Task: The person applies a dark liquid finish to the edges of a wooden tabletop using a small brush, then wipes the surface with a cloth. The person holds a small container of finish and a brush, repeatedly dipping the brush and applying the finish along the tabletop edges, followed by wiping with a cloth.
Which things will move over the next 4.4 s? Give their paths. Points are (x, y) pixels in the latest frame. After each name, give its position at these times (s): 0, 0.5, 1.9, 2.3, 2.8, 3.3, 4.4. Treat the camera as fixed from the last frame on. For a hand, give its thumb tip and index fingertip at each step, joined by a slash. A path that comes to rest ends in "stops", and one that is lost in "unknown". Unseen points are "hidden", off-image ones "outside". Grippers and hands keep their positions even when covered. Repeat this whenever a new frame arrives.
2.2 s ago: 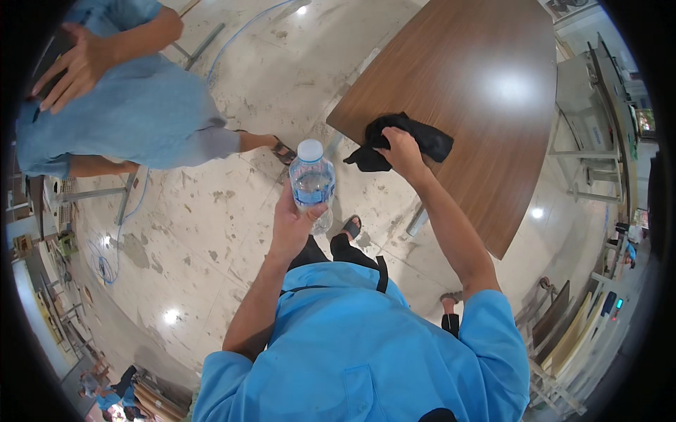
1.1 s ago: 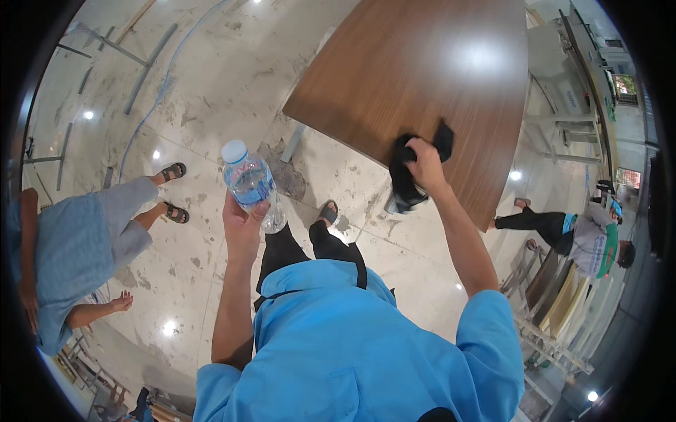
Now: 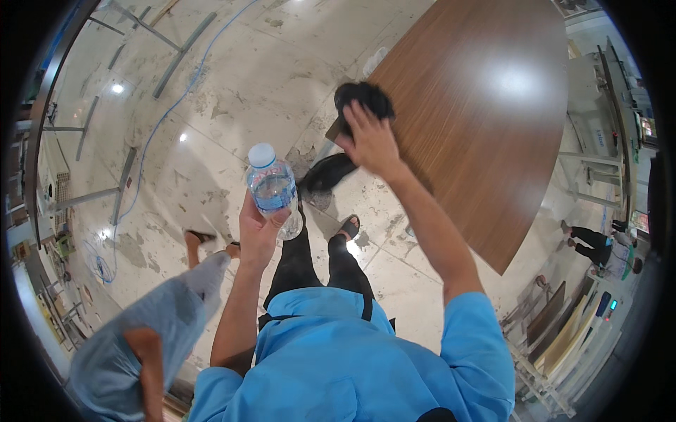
clear plastic bottle with blue label: (274, 190) (270, 159) (254, 125) (264, 106) (278, 101) (275, 102) (270, 117)
black cloth: (354, 121) (385, 78) (372, 150) (396, 57) (422, 61) stops
left hand: (288, 211)/(270, 179) (280, 178)/(268, 153) (260, 142)/(259, 119) (274, 118)/(269, 99) (289, 114)/(279, 98) (286, 116)/(276, 100) (283, 131)/(272, 112)
right hand: (361, 136)/(368, 110) (390, 90)/(394, 74) (393, 146)/(399, 133) (415, 65)/(422, 57) stops

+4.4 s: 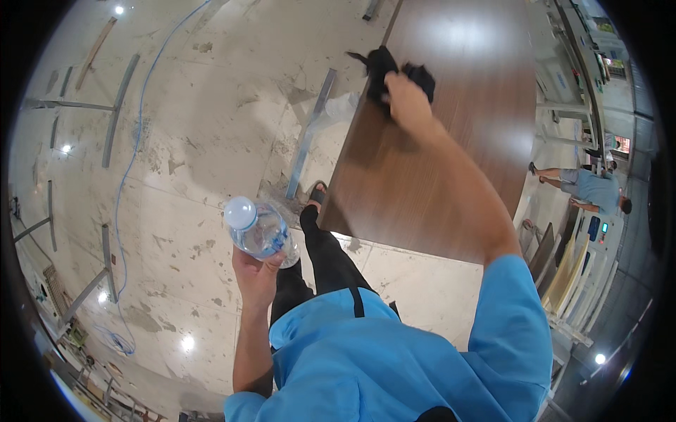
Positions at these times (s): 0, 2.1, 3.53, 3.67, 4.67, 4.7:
clear plastic bottle with blue label: (260, 232) (279, 253) (258, 260) (269, 256) (450, 258) (453, 256)
black cloth: (393, 80) (382, 153) (391, 180) (385, 190) (465, 235) (479, 236)
left hand: (283, 250)/(256, 218) (300, 277)/(277, 239) (277, 284)/(252, 248) (289, 278)/(265, 239) (459, 275)/(441, 240) (463, 272)/(445, 239)
right hand: (385, 97)/(388, 84) (357, 144)/(364, 134) (423, 180)/(437, 166) (410, 208)/(421, 195) (465, 223)/(474, 209) (473, 223)/(481, 209)

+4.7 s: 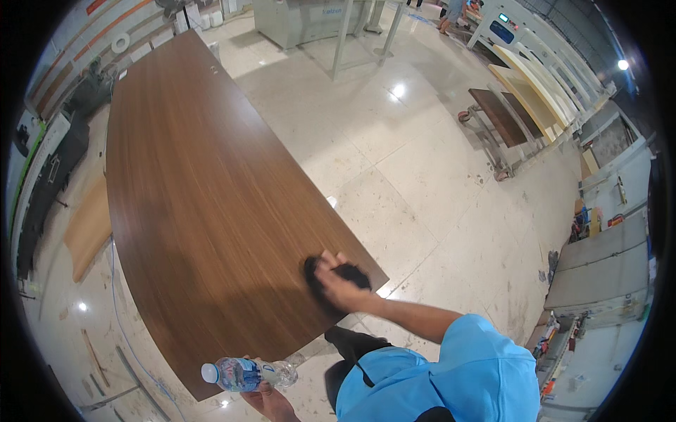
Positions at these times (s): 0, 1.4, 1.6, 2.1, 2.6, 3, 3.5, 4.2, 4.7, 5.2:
clear plastic bottle with blue label: (245, 375) (379, 348) (389, 321) (408, 316) (401, 330) (383, 302) (338, 242) (312, 208) (315, 207) (311, 203)
black cloth: (336, 283) (346, 268) (244, 169) (219, 173) (270, 178) (303, 195) (281, 150) (293, 172) (272, 151) (297, 183)
left hand: (263, 381)/(237, 364) (397, 327)/(367, 348) (405, 304)/(379, 326) (423, 299)/(401, 318) (419, 311)/(386, 334) (407, 282)/(366, 308) (357, 223)/(331, 251) (331, 186)/(299, 219) (338, 187)/(303, 214) (335, 183)/(297, 213)
right hand: (309, 286)/(303, 267) (334, 252)/(324, 261) (241, 175)/(228, 171) (229, 184)/(216, 177) (279, 170)/(266, 163) (306, 190)/(293, 185) (280, 149)/(276, 140) (285, 158)/(291, 162) (274, 151)/(284, 157) (284, 161)/(290, 170)

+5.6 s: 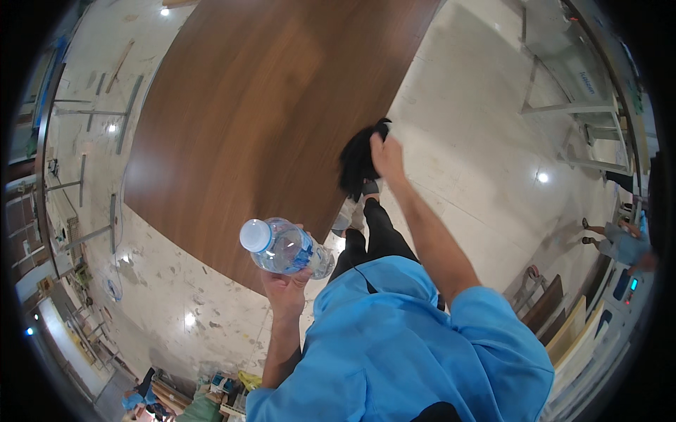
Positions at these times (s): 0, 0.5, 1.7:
clear plastic bottle with blue label: (284, 248) (268, 244) (363, 74)
black cloth: (361, 158) (302, 175) (386, 73)
left hand: (312, 272)/(281, 230) (292, 257)/(263, 230) (398, 85)/(349, 71)
right hand: (378, 122)/(385, 119) (331, 181)/(331, 174) (411, 56)/(407, 61)

